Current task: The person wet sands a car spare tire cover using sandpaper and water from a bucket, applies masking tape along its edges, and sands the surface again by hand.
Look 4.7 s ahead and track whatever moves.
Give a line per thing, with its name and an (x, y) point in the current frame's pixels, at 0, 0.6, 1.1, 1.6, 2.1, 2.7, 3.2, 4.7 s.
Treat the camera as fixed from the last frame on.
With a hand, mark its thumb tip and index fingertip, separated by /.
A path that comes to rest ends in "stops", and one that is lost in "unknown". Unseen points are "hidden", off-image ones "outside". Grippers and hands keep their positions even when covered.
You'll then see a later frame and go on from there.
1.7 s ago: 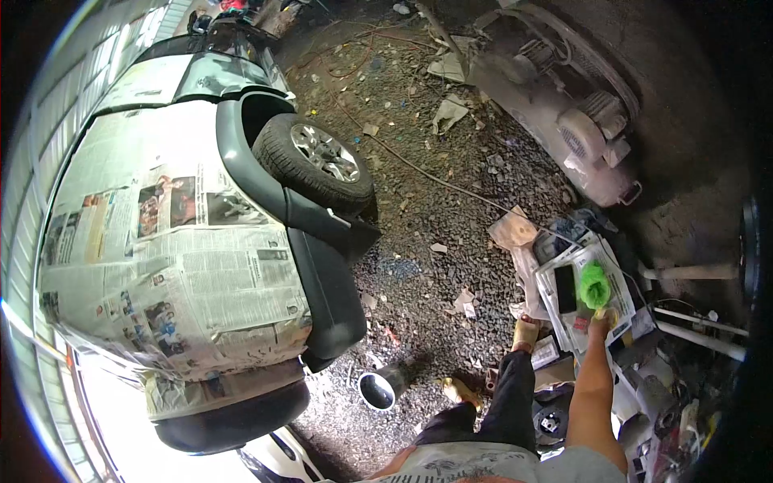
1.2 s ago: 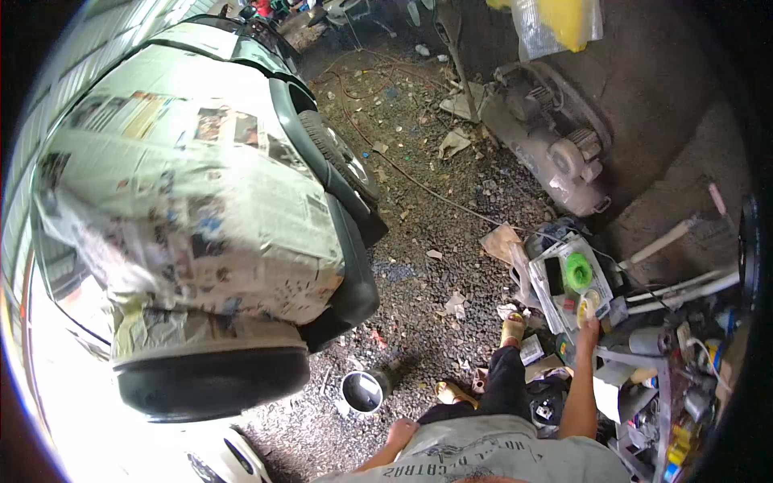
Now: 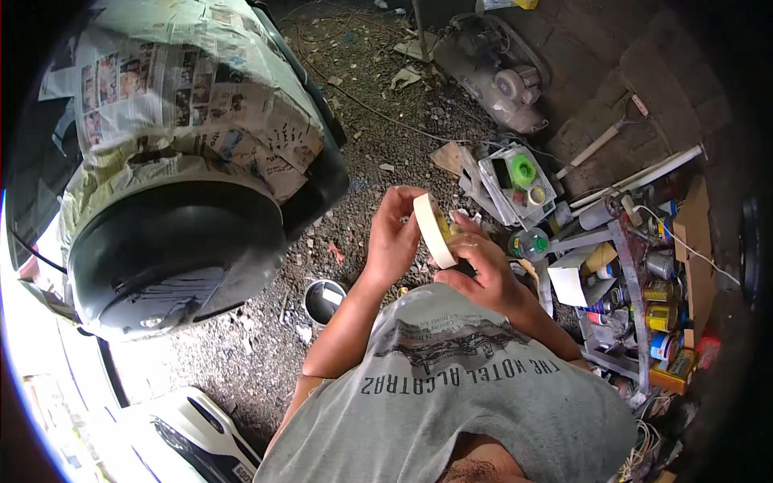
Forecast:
roll of cream masking tape: (435, 231) (441, 234) (437, 232) (440, 226) (442, 234) (446, 237) (446, 240) (482, 227)
left hand: (429, 210)/(424, 194) (427, 218)/(426, 208) (427, 220)/(432, 218) (416, 243)/(413, 233) (415, 243)/(414, 238) (417, 246)/(417, 242) (419, 249)/(419, 248) (410, 198)/(406, 200)
right hand: (436, 278)/(447, 255) (444, 274)/(446, 244) (444, 270)/(445, 248) (439, 263)/(437, 238) (435, 264)/(434, 240) (436, 269)/(433, 244) (438, 267)/(436, 253) (478, 234)/(479, 230)

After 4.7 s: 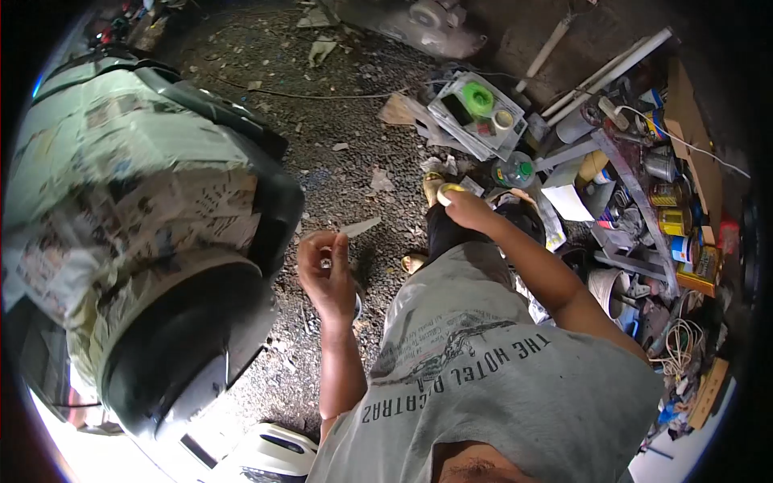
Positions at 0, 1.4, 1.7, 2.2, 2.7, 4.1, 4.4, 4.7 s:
roll of cream masking tape: (451, 194) (482, 123) stops
short strip of masking tape: (359, 227) (381, 159) (350, 207) (258, 261) (250, 262) hidden hidden hidden
left hand: (342, 237)/(338, 242) (382, 162)/(380, 164) (373, 252)/(361, 249) (379, 297)/(364, 292) (373, 297)/(359, 294) (371, 295)/(359, 291) (376, 302)/(362, 298) (377, 303)/(363, 300)
right hand: (448, 205)/(448, 199) (383, 160)/(383, 157) (352, 207)/(351, 207) (262, 253)/(263, 257) (255, 260)/(254, 262) (255, 251)/(256, 266) (257, 253)/(256, 264) (268, 247)/(264, 260)

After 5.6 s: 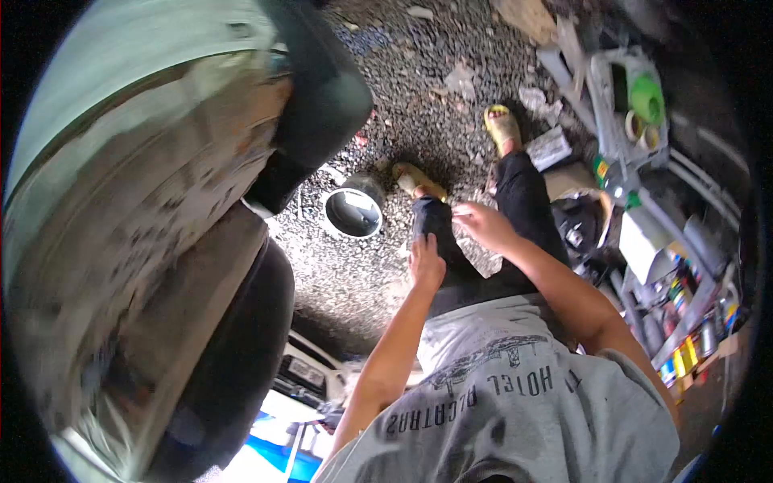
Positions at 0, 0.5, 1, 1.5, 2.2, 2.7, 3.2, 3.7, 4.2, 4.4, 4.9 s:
left hand: (441, 260)/(433, 236) (500, 320)/(504, 310) (444, 360)/(445, 351) (429, 367)/(432, 359) (351, 232)/(345, 238) (349, 228)/(345, 230) (331, 263)/(320, 269) (342, 411)/(332, 430) unknown
right hand: (455, 220)/(454, 209) (549, 256)/(545, 237) (455, 334)/(460, 327) (422, 366)/(428, 360) (354, 220)/(362, 210) (353, 227)/(350, 221) (362, 223)/(360, 218) (361, 225)/(359, 218) unknown

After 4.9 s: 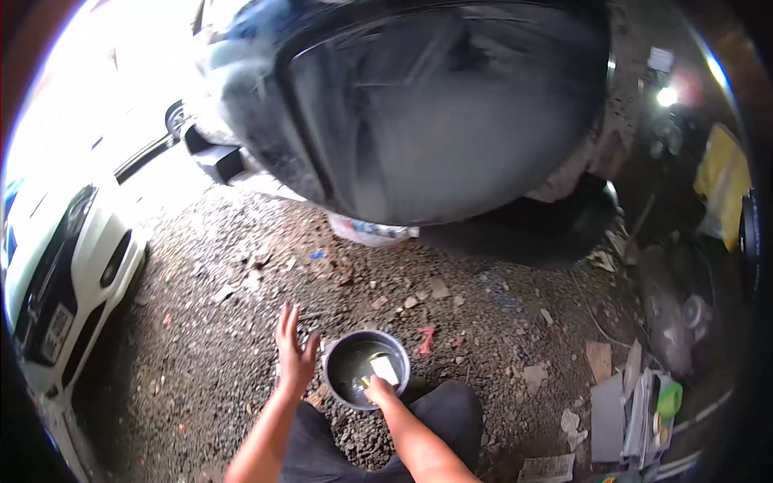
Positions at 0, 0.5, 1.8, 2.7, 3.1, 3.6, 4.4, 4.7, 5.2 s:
small dark piece of sandpaper: (364, 385) (504, 401) hidden (535, 212) (531, 221) (515, 219) (489, 216) (490, 205) (493, 186)
left hand: (316, 337)/(292, 311) (408, 179)/(389, 115) (506, 99)/(530, 39) (506, 97)/(529, 39) unknown
right hand: (367, 388)/(370, 385) (496, 402)/(502, 393) (533, 167)/(570, 158) (531, 194)/(552, 181) (529, 203)/(546, 183) (546, 167)/(577, 159) (492, 194)/(519, 193) (580, 103)/(607, 109) (532, 148)/(561, 163)

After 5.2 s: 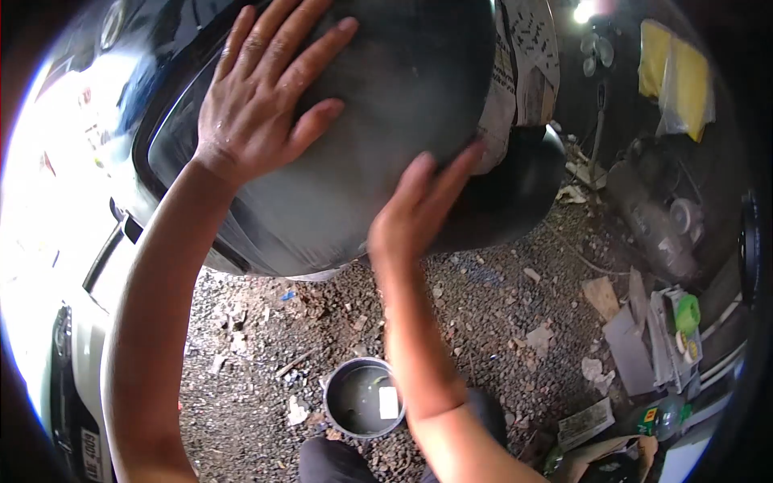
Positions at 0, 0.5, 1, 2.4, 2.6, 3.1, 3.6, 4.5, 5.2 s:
small dark piece of sandpaper: (385, 218) (375, 196) hidden hidden hidden (254, 198) (271, 166) hidden hidden
left hand: (331, 107)/(341, 21) (337, 96)/(349, 23) (304, 192)/(293, 109) (359, 410)/(354, 415) stops
right hand: (415, 153)/(470, 146) (344, 194)/(410, 143) (319, 225)/(323, 156) (288, 148)/(268, 69) (256, 209)/(238, 147) (253, 236)/(225, 188) (273, 223)/(233, 169) (303, 239)/(279, 189) (352, 205)/(397, 144)

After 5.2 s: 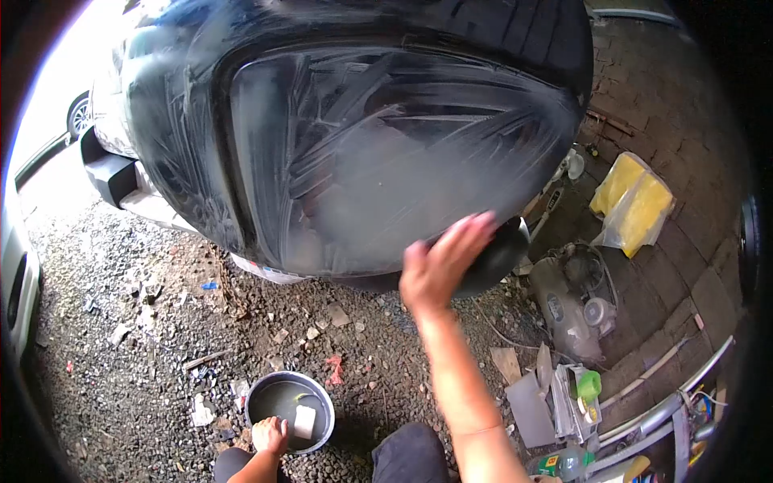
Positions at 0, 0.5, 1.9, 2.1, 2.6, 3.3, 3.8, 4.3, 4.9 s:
small dark piece of sandpaper: hidden hidden hidden hidden hidden (308, 251) (346, 263) (349, 267) (325, 267)
right hand: (427, 233)/(486, 207) (458, 219)/(498, 229) (428, 226)/(480, 190) (409, 216)/(461, 184) (356, 248)/(390, 197) (310, 299)/(286, 263) (337, 310)/(321, 273) (355, 300)/(329, 276) (332, 297)/(305, 275)

